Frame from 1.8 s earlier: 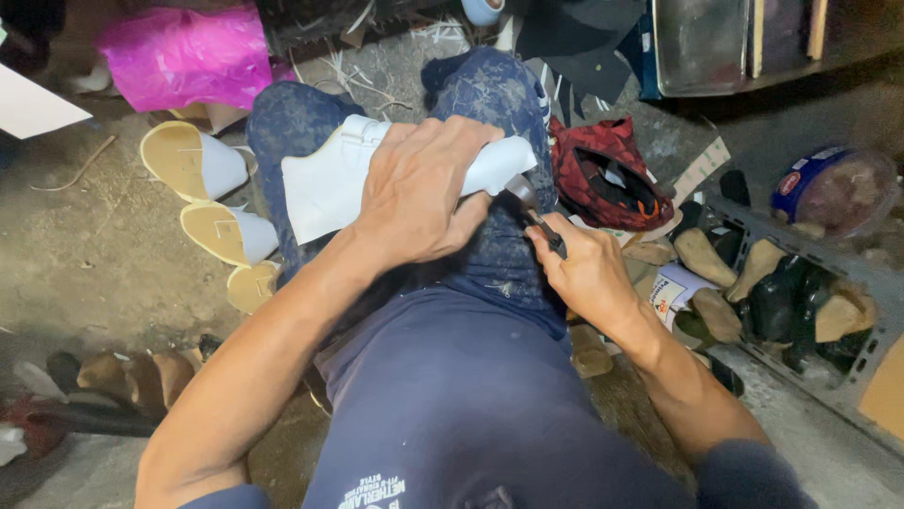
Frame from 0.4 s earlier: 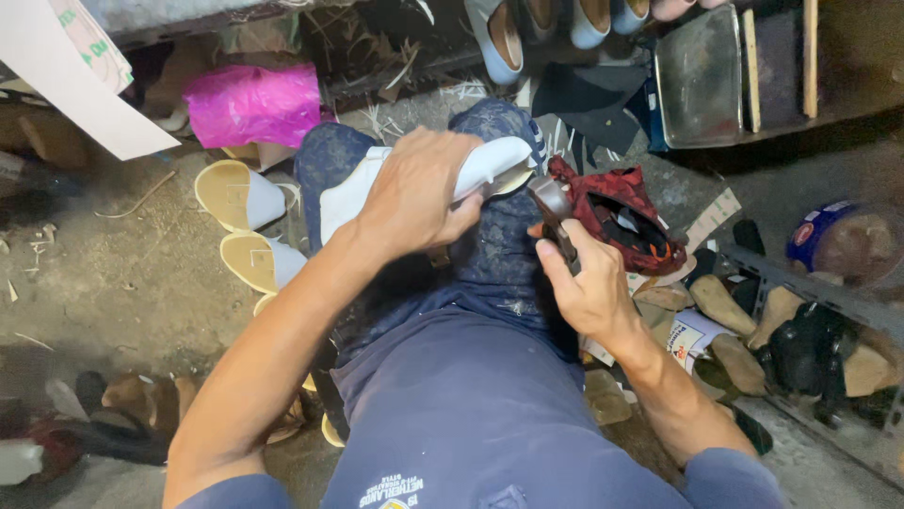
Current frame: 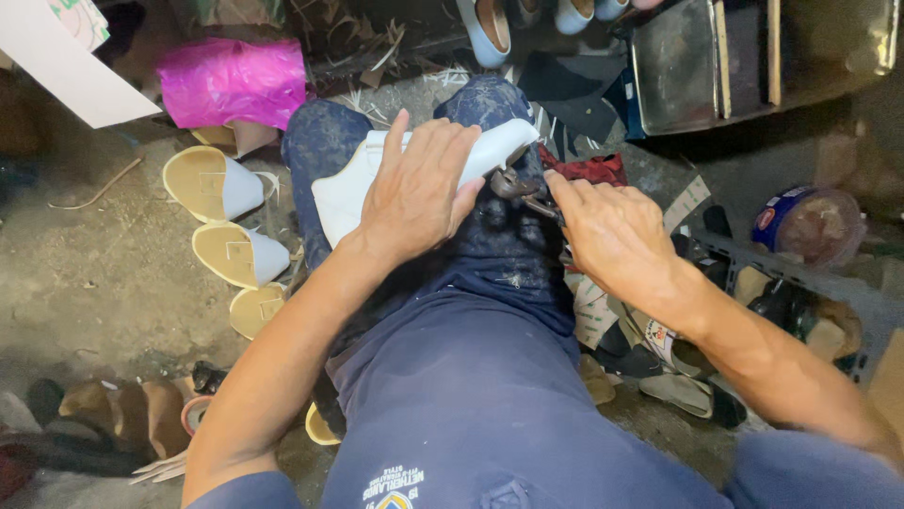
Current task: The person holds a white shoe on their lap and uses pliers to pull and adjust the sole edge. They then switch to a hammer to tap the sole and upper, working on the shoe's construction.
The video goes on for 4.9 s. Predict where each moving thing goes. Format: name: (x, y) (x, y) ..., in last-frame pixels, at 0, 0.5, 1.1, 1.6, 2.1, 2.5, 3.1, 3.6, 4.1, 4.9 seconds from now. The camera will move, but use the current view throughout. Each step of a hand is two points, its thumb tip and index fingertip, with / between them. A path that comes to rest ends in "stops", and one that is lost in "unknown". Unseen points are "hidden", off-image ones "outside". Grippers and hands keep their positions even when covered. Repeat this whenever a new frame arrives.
black-handled lasting pliers: (537, 199) (538, 206) (530, 202) (529, 195) (544, 182) (543, 181) (538, 209) (546, 224) (543, 184) (536, 202)
left hand: (480, 180)/(477, 130) (468, 163)/(462, 111) (471, 173)/(470, 126) (469, 167)/(471, 122) (478, 181)/(482, 128) (470, 175)/(477, 128) (495, 184)/(482, 150) (480, 162)/(480, 130) (487, 166)/(490, 132) (487, 170)/(486, 141)
right hand: (570, 228)/(555, 183) (553, 229)/(546, 198) (550, 230)/(550, 211) (538, 219)/(525, 193) (560, 206)/(587, 196) (557, 198)/(557, 178) (552, 218)/(571, 213) (554, 244)/(552, 238) (559, 206)/(564, 200) (536, 205)/(540, 199)

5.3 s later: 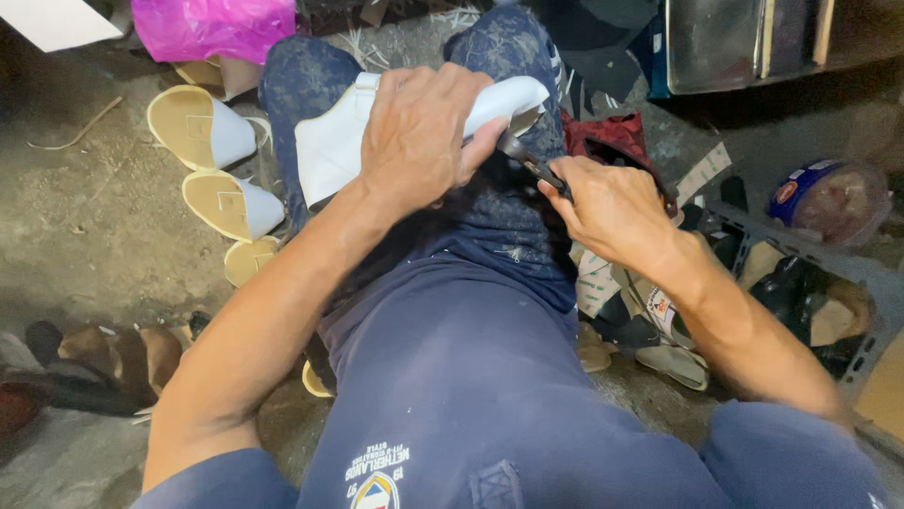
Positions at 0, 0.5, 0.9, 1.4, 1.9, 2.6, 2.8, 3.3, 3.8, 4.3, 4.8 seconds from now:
white shoe: (412, 127) (418, 116) (433, 106) (441, 107) (449, 109) (427, 126) (432, 122) (413, 142) (412, 122) (418, 126) (424, 120)
black-handled lasting pliers: (538, 168) (546, 145) (535, 219) (549, 147) (546, 164) (551, 170) (548, 185) (521, 293) (522, 271) stops
cobbler's hammer: hidden hidden hidden hidden hidden hidden hidden hidden hidden (575, 119) (619, 124)
left hand: (500, 124)/(488, 94) (495, 105)/(499, 72) (506, 96)/(510, 65) (514, 99)/(518, 67) (521, 103)/(525, 76) (512, 126)/(507, 90) (519, 138)/(513, 100) (518, 129)/(491, 106) (504, 82)/(483, 71) (490, 125)/(495, 63) (491, 122)/(494, 58)
right hand: (544, 187)/(565, 183) (559, 163)/(565, 172) (547, 219)/(536, 233) (575, 165)/(577, 189) (563, 173)/(564, 148) (572, 190)/(564, 163) (565, 202)/(568, 189) (538, 253)/(528, 230) unknown

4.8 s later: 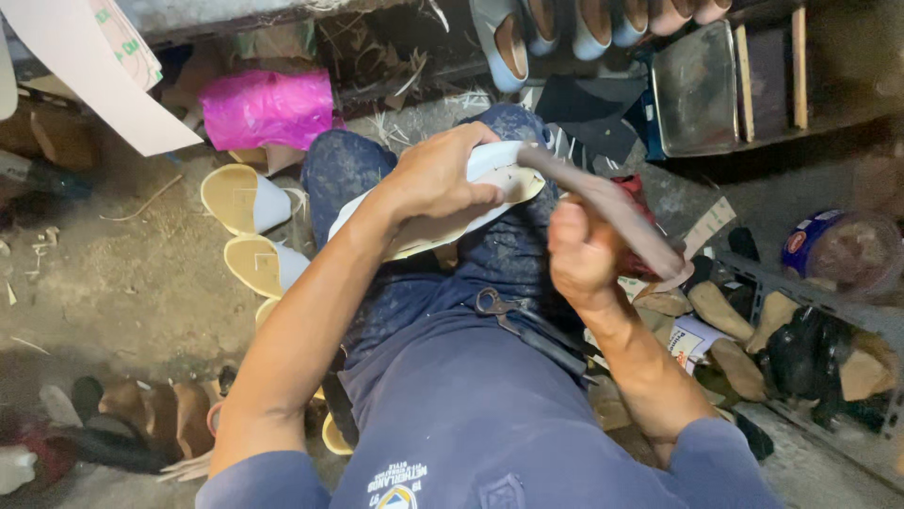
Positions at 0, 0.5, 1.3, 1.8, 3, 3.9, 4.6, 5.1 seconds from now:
white shoe: (438, 202) (438, 202) (430, 194) (429, 214) (427, 225) (433, 192) (431, 192) (421, 216)
cobbler's hammer: (602, 202) (595, 193) (631, 196) (571, 246) (615, 202) (566, 219) (569, 104) outside
left hand: (494, 202)/(494, 152) (494, 205)/(496, 154) (497, 217)/(499, 163) (501, 216)/(471, 181) (515, 235)/(490, 190) (452, 230)/(409, 195) (469, 279)/(455, 255) (379, 215)/(423, 171)
right hand: (573, 207)/(572, 200) (551, 200)/(558, 196) (591, 211)/(580, 229) (534, 246)/(550, 243) (579, 210)/(584, 225) (532, 214)/(549, 212) unknown

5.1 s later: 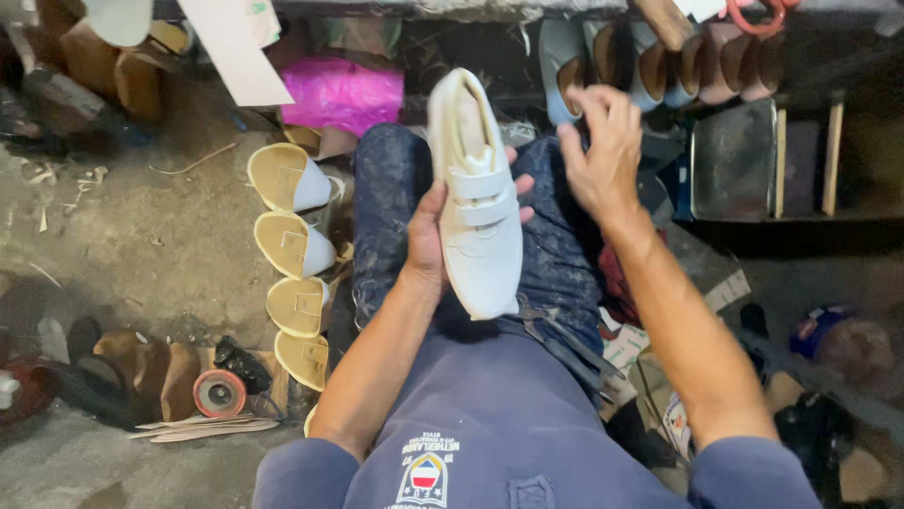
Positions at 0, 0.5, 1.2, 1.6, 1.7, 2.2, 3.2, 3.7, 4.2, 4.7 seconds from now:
white shoe: (476, 198) (479, 202) (495, 210) (494, 205) (498, 201) (469, 162) (479, 184) (476, 165) (474, 162) (460, 146)
black-handled lasting pliers: (562, 342) (562, 342) (563, 328) (596, 270) (589, 263) (508, 275) (529, 296) (507, 264) (506, 269) (491, 241)
left hand: (438, 189)/(485, 158) (444, 176)/(493, 164) (451, 216)/(518, 233) (501, 180)/(482, 128) (508, 176)/(501, 133) (471, 205)/(450, 155) (473, 246)/(472, 211) (473, 217)/(458, 182) (470, 218)/(460, 187) (457, 197)/(438, 159)
right hand: (561, 125)/(569, 92) (543, 153)/(549, 136) (570, 325)/(571, 311) (577, 282)/(567, 270) (568, 289)/(561, 276) (506, 314)/(476, 293) (527, 331)/(505, 329) (507, 291)/(491, 291) (503, 299)/(491, 304) (490, 266)/(479, 267)

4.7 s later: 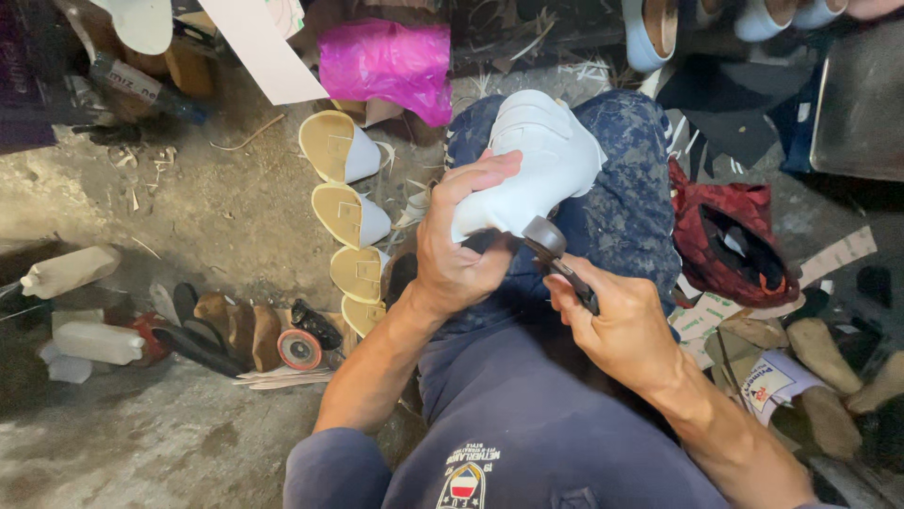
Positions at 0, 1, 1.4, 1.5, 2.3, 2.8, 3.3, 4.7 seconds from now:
white shoe: (528, 167) (524, 178) (532, 188) (527, 183) (522, 200) (538, 182) (544, 171) (533, 185)
black-handled lasting pliers: (562, 266) (549, 252) (560, 267) (550, 255) (546, 278) (530, 259) (558, 239) (526, 262)
left hand: (523, 217)/(502, 182) (480, 223)/(472, 180) (492, 243)/(486, 203) (481, 233)/(476, 193) (506, 262)/(493, 222) (486, 207)/(470, 175) (488, 209)/(477, 175) (500, 235)/(471, 198)
right hand: (559, 283)/(547, 284) (560, 273)/(558, 272) (575, 287)/(573, 284) (562, 272)/(563, 267) (558, 296)/(568, 288) (542, 282)/(535, 267) (569, 266)/(570, 266) (534, 281)/(541, 280)

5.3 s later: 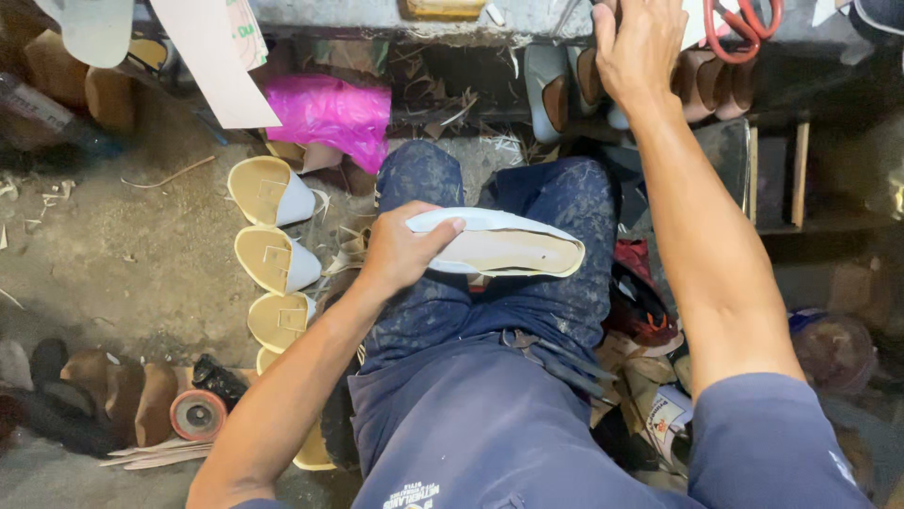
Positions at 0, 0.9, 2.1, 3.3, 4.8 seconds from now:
white shoe: (494, 243) (494, 234) (481, 235) (498, 218) (501, 219)
cobbler's hammer: hidden (515, 237) (573, 214) (652, 278) (587, 292)
left hand: (458, 224)/(449, 222) (460, 247)/(446, 215) (458, 244)/(445, 212) (512, 259)/(495, 222) (519, 252)/(497, 212)
right hand: (599, 13)/(619, 5) (508, 247)/(513, 248) (526, 224)/(529, 230) (627, 283)/(618, 297) (562, 288)/(575, 287)

